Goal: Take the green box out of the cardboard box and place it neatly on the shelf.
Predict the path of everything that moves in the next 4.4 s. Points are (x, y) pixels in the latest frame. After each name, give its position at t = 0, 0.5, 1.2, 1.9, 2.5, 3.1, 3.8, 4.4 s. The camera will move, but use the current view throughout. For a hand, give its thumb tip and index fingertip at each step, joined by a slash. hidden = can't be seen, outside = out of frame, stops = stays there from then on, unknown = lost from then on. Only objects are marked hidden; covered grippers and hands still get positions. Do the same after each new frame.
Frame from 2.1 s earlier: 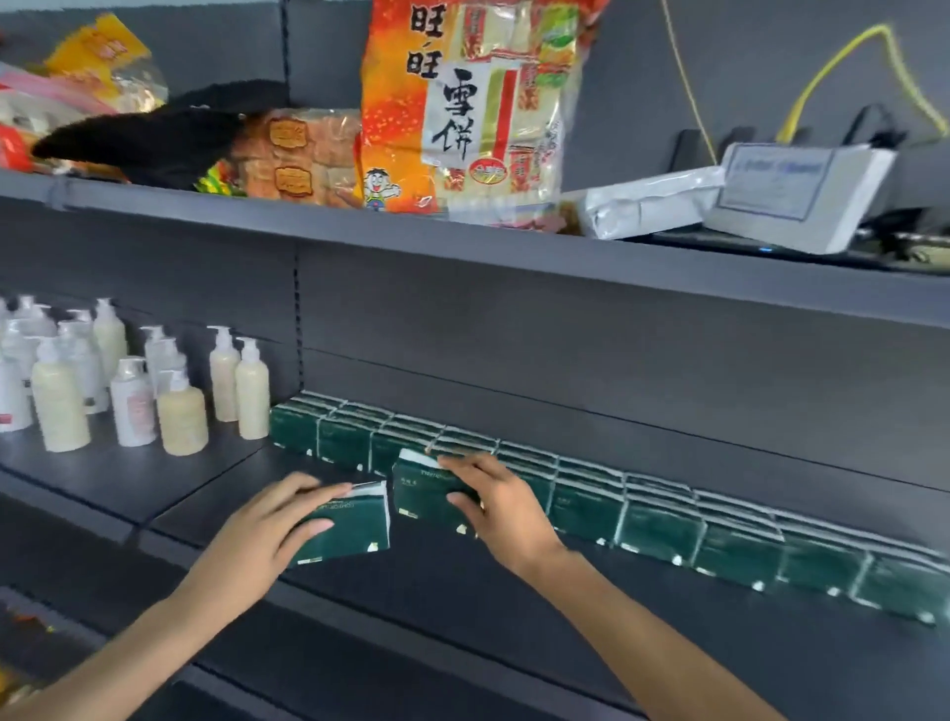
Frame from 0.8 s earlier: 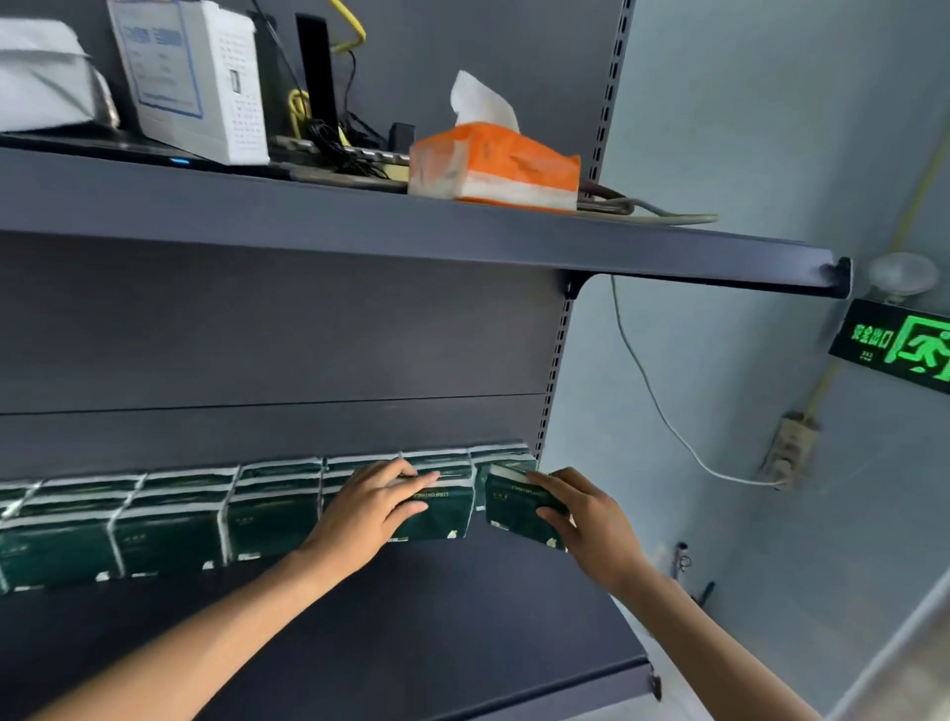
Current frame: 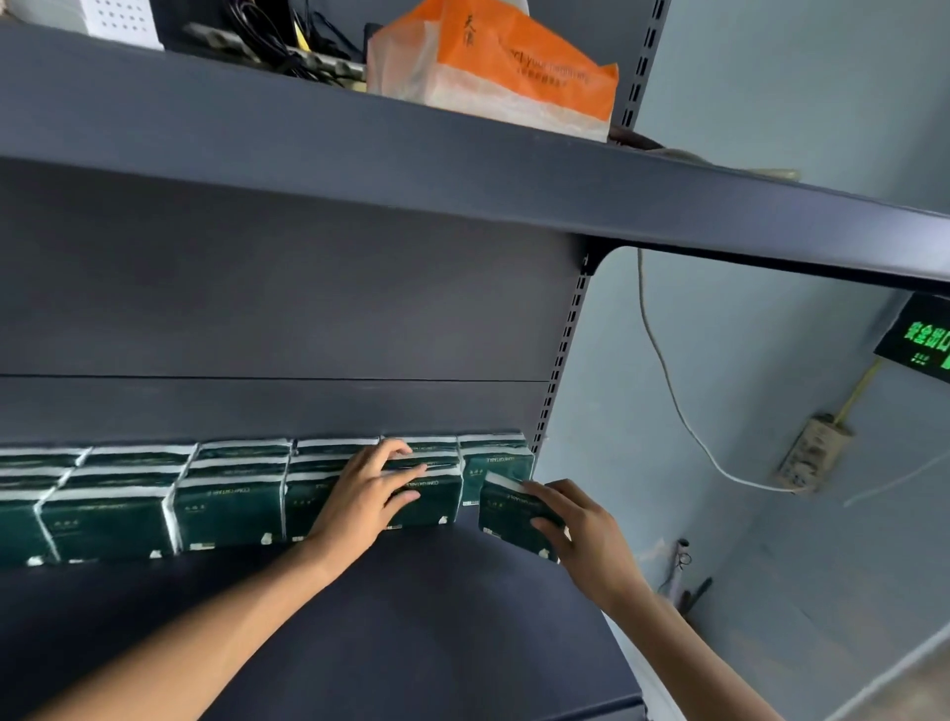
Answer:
green box with white edge: (520, 516) (506, 497) (494, 492) (493, 496) (493, 496) hidden hidden hidden
left hand: (414, 498)/(421, 470) (417, 491)/(422, 464) (417, 491)/(422, 464) (380, 484)/(382, 429) (101, 540)/(98, 462) unknown
right hand: (537, 518)/(523, 484) (524, 500)/(508, 472) (510, 498)/(501, 466) (467, 465)/(471, 438) (233, 509)/(230, 449) outside unknown

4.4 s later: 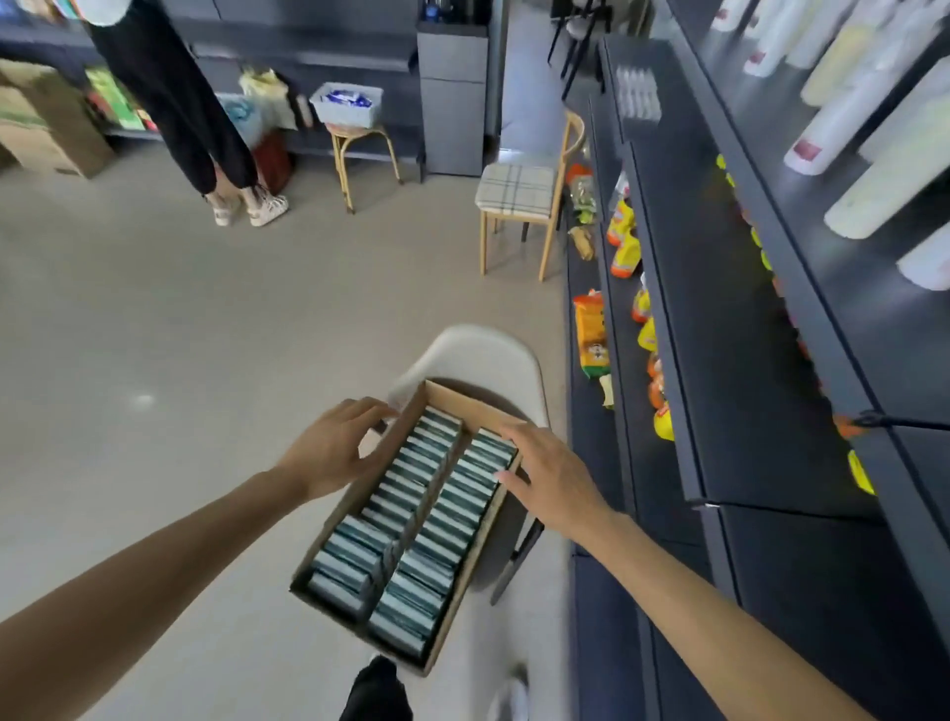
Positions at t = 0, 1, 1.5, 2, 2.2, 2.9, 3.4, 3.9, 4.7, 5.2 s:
green box with white edge: hidden (370, 536) (379, 517) (437, 443) (502, 406) outside outside outside outside outside
green box with white edge: hidden (422, 568) (421, 541) (490, 468) (580, 442) outside outside outside outside outside
left hand: (392, 448)/(398, 421) (355, 535)/(378, 520) (365, 523)/(389, 499) (422, 439)/(444, 420) (485, 402)/(501, 385) outside outside outside outside outside
right hand: (499, 469)/(499, 426) (433, 585)/(429, 556) (430, 559)/(430, 536) (503, 499)/(504, 463) (596, 472)/(607, 426) outside unknown

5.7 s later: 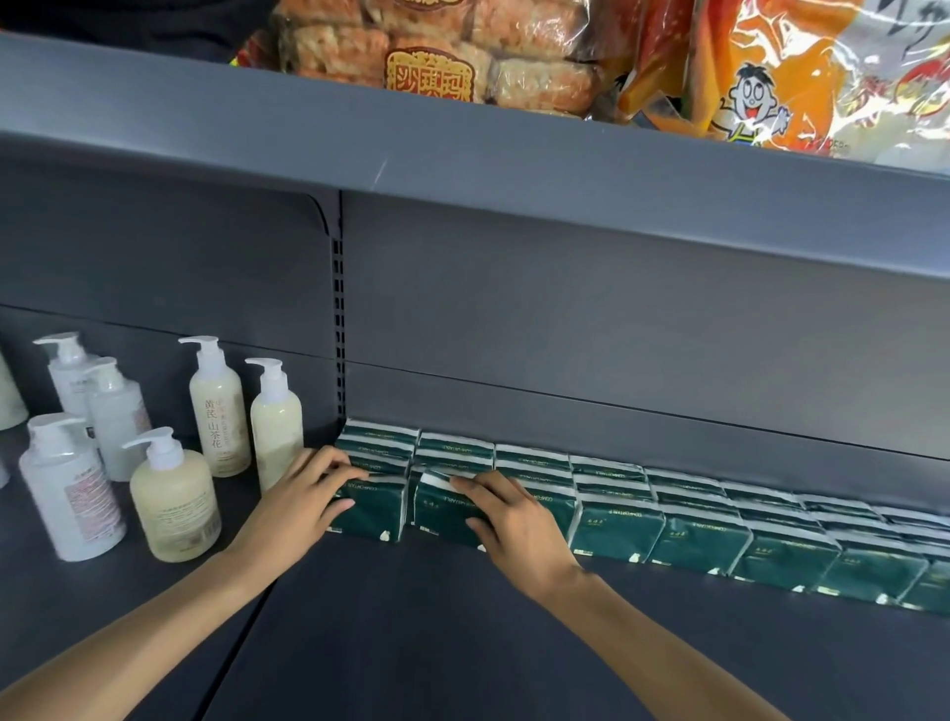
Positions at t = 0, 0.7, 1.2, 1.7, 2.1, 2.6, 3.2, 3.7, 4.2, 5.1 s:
left hand: (349, 507)/(360, 476) (350, 513)/(364, 475) (371, 511)/(374, 464) (376, 675)/(355, 595) outside unknown
right hand: (474, 517)/(455, 477) (457, 528)/(445, 488) (467, 513)/(460, 470) (479, 599)/(451, 519) outside unknown

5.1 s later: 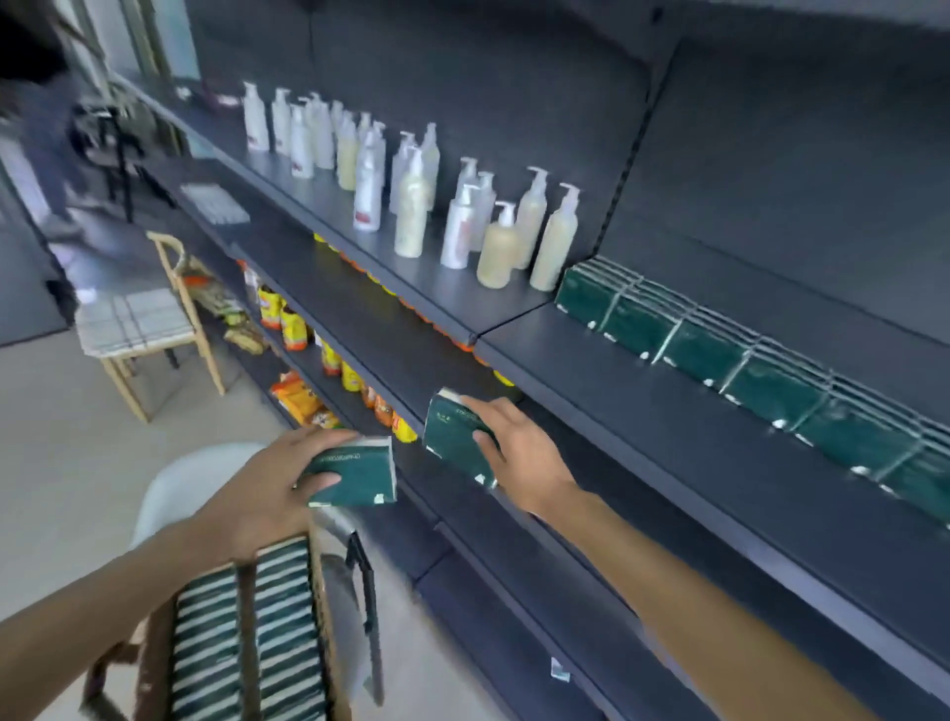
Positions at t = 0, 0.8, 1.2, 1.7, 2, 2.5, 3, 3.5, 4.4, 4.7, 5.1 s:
green box with white edge: (353, 471) (702, 368) (726, 362) (706, 361) (700, 359) (702, 359) (702, 360) (701, 360) (693, 358) stops
green box with white edge: (462, 437) (875, 402) (913, 423) (863, 417) (855, 425) (819, 410) (768, 388) (765, 391) (767, 400) stops
left hand: (346, 474)/(362, 441) (707, 362)/(724, 338) (729, 354)/(750, 339) (700, 357)/(731, 339) (699, 354)/(720, 335) (703, 345)/(720, 332) (704, 344)/(722, 331) (702, 343)/(711, 327) (664, 343)/(678, 301) (570, 365)/(574, 324) (377, 448)/(375, 402)
right hand: (480, 430)/(466, 396) (855, 412)/(846, 373) (907, 437)/(900, 400) (873, 439)/(875, 401) (866, 447)/(868, 410) (830, 422)/(829, 391) (782, 396)/(779, 369) (773, 408)/(783, 372) (743, 361)/(749, 318) (650, 369)/(648, 324) (470, 420)/(453, 374)

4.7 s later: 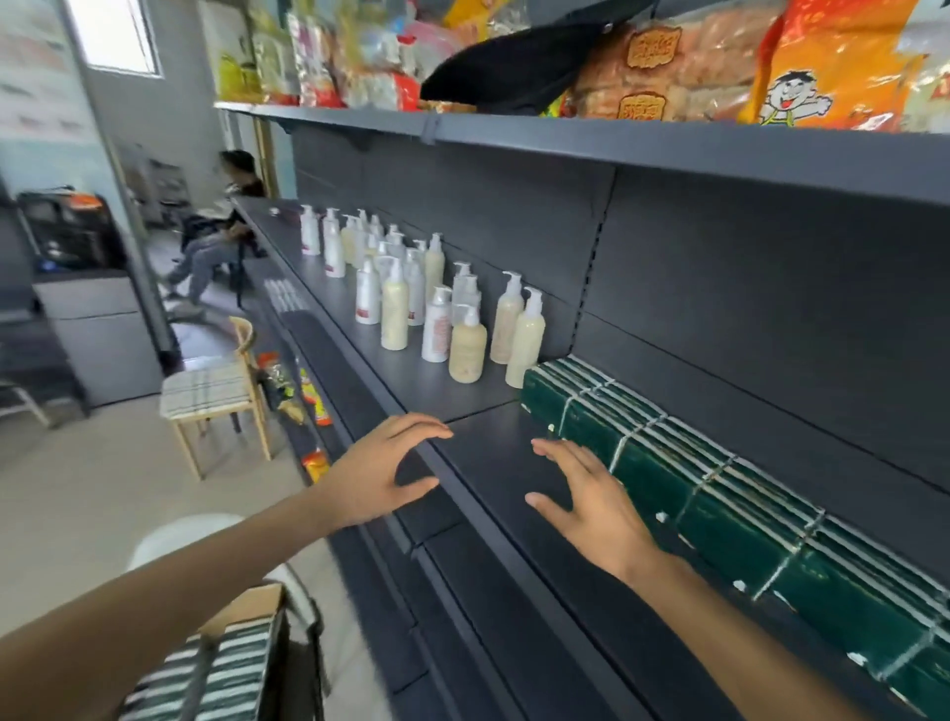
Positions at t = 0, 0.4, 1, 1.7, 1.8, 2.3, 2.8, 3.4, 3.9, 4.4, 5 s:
green box with white edge: hidden hidden outside outside outside outside outside (199, 561) (444, 488) (694, 556) (856, 636)
green box with white edge: hidden hidden hidden outside outside outside outside (293, 561) (553, 518) (848, 635) outside
left hand: (438, 478)/(451, 434) (232, 548)/(243, 499) (41, 710)/(62, 696) outside outside outside outside (198, 573)/(225, 538) (441, 493)/(458, 463) (686, 558)/(732, 515) (854, 641)/(903, 616)
right hand: (530, 491)/(536, 439) (327, 528)/(323, 478) (152, 703)/(155, 663) outside outside outside outside (306, 568)/(314, 522) (570, 526)/(570, 478) (871, 647)/(858, 580) outside

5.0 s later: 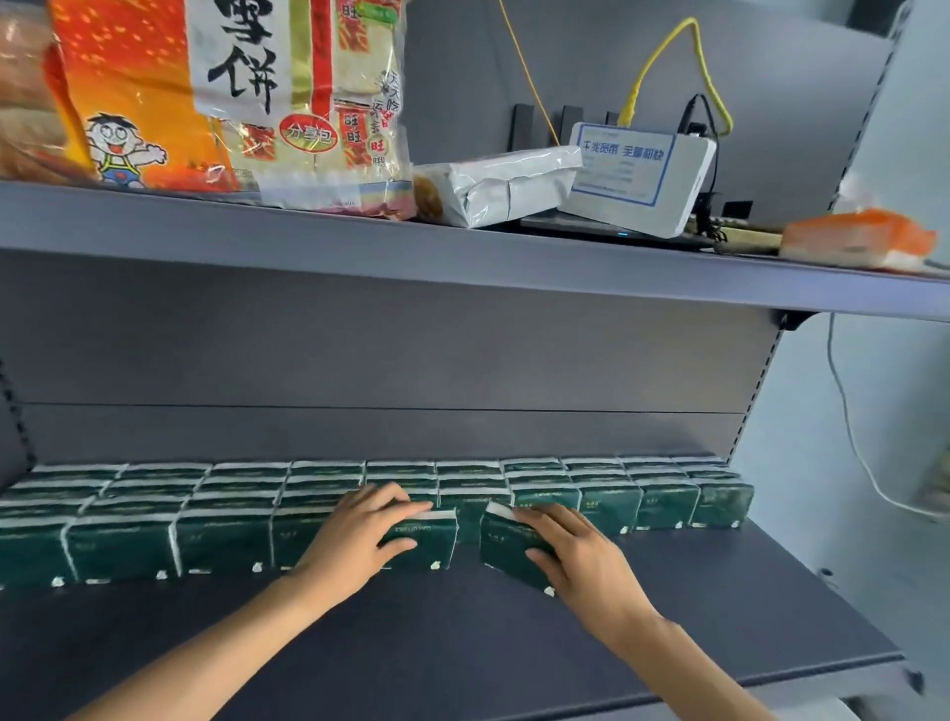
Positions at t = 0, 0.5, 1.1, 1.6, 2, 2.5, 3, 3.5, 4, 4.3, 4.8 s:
green box with white edge: (521, 547) (532, 550) (512, 531) (477, 522) (476, 526) (476, 523) (492, 525) (492, 525) hidden hidden hidden
left hand: (415, 543)/(427, 504) (405, 538)/(412, 501) (405, 531)/(408, 507) (402, 532)/(408, 508) (401, 528)/(406, 508) (400, 543)/(409, 507) (361, 562)/(359, 511) outside unknown
right hand: (532, 550)/(515, 511) (543, 558)/(527, 519) (520, 532)/(502, 500) (484, 527)/(467, 498) (483, 539)/(469, 503) (481, 541)/(468, 500) (442, 528)/(427, 483) (252, 691)/(213, 631) outside unknown

